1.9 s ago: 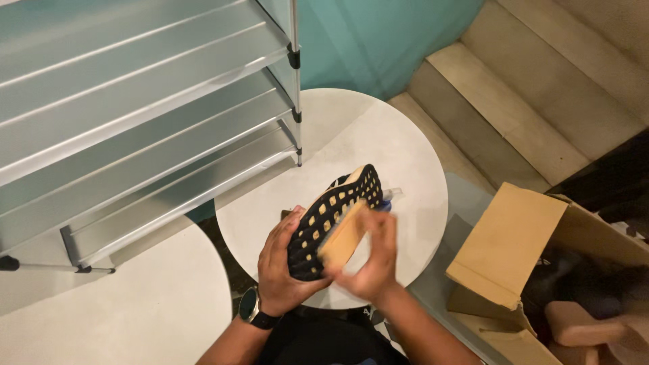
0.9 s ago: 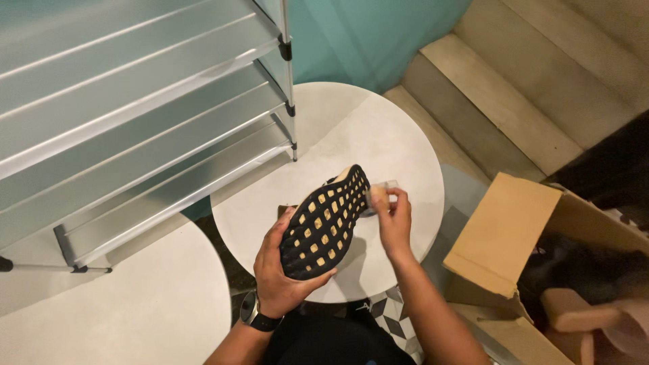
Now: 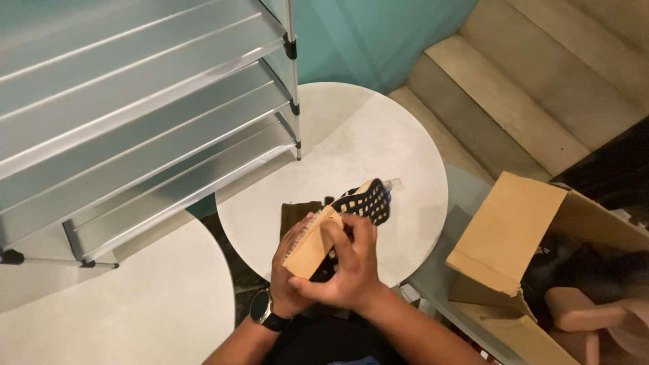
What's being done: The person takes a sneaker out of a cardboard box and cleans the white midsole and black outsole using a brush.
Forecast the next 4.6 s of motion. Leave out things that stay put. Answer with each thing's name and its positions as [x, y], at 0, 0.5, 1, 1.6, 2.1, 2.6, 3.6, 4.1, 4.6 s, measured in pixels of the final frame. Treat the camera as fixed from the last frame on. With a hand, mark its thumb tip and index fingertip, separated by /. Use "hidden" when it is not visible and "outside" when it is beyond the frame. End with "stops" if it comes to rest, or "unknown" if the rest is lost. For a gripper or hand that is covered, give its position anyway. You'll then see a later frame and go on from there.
black-soled sneaker: [345, 219] [334, 231] [338, 230] [336, 225] [337, 223] [345, 226] [344, 237] [342, 236] [337, 225]
wooden scrub brush: [311, 243] [363, 203] [381, 198] [381, 200] [388, 205] [359, 229] [373, 209] [387, 205] [388, 205]
left hand: [340, 267]/[316, 223] [345, 278]/[310, 227] [344, 277]/[308, 227] [345, 273]/[303, 220] [344, 273]/[305, 219] [345, 267]/[317, 223] [353, 283]/[321, 228] [349, 285]/[312, 229] [341, 277]/[301, 222]
right hand: [297, 280]/[329, 229] [350, 217]/[376, 186] [378, 197]/[387, 188] [375, 205]/[391, 187] [385, 206]/[394, 193] [345, 256]/[377, 213] [361, 221]/[386, 195] [382, 206]/[398, 192] [382, 209]/[398, 194]

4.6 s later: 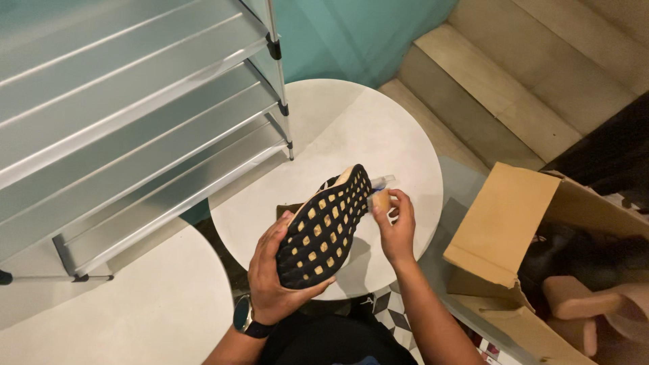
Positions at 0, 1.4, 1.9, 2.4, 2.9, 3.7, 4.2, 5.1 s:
black-soled sneaker: [326, 226] [325, 230] [325, 231] [332, 245] [331, 227] [322, 242] [300, 249] [360, 229]
wooden scrub brush: [379, 202] [368, 222] [368, 196] [382, 191] [355, 238] [369, 197] [339, 219] [363, 227]
left hand: [333, 278]/[288, 225] [334, 280]/[288, 227] [337, 278]/[296, 231] [337, 298]/[294, 244] [334, 279]/[293, 231] [327, 290]/[290, 239] [310, 295]/[271, 242] [373, 280]/[314, 235]
right hand: [373, 207]/[389, 190] [358, 236]/[381, 210] [353, 209]/[377, 185] [376, 192]/[391, 176] [344, 266]/[369, 218] [360, 205]/[379, 188] [326, 233]/[352, 204] [358, 267]/[368, 210]

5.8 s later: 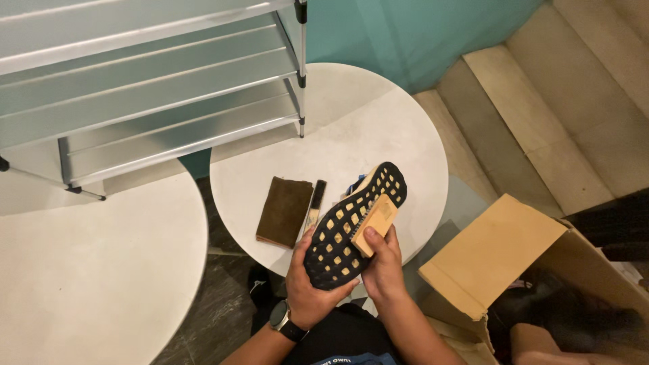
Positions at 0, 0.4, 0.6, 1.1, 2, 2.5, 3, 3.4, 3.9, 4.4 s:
black-soled sneaker: [353, 223] [334, 215] [321, 209] [320, 217] [300, 205] [302, 201] [316, 207] [320, 222] [323, 230] [330, 234]
wooden scrub brush: [375, 224] [346, 230] [321, 234] [307, 243] [282, 229] [281, 225] [281, 215] [290, 219] [307, 243] [308, 244]
left hand: [357, 281]/[307, 234] [336, 248]/[310, 211] [337, 241]/[310, 207] [312, 227]/[291, 213] [297, 222]/[276, 211] [295, 216]/[279, 206] [289, 209]/[291, 203] [295, 227]/[288, 194] [299, 273]/[311, 222] [303, 280]/[316, 219]
right hand: [370, 230]/[372, 210] [336, 242]/[359, 207] [310, 259]/[340, 211] [308, 260]/[339, 209] [298, 273]/[332, 223] [304, 275]/[334, 222] [324, 259]/[357, 203] [341, 267]/[361, 205] [338, 280]/[354, 209] [330, 282]/[352, 217]

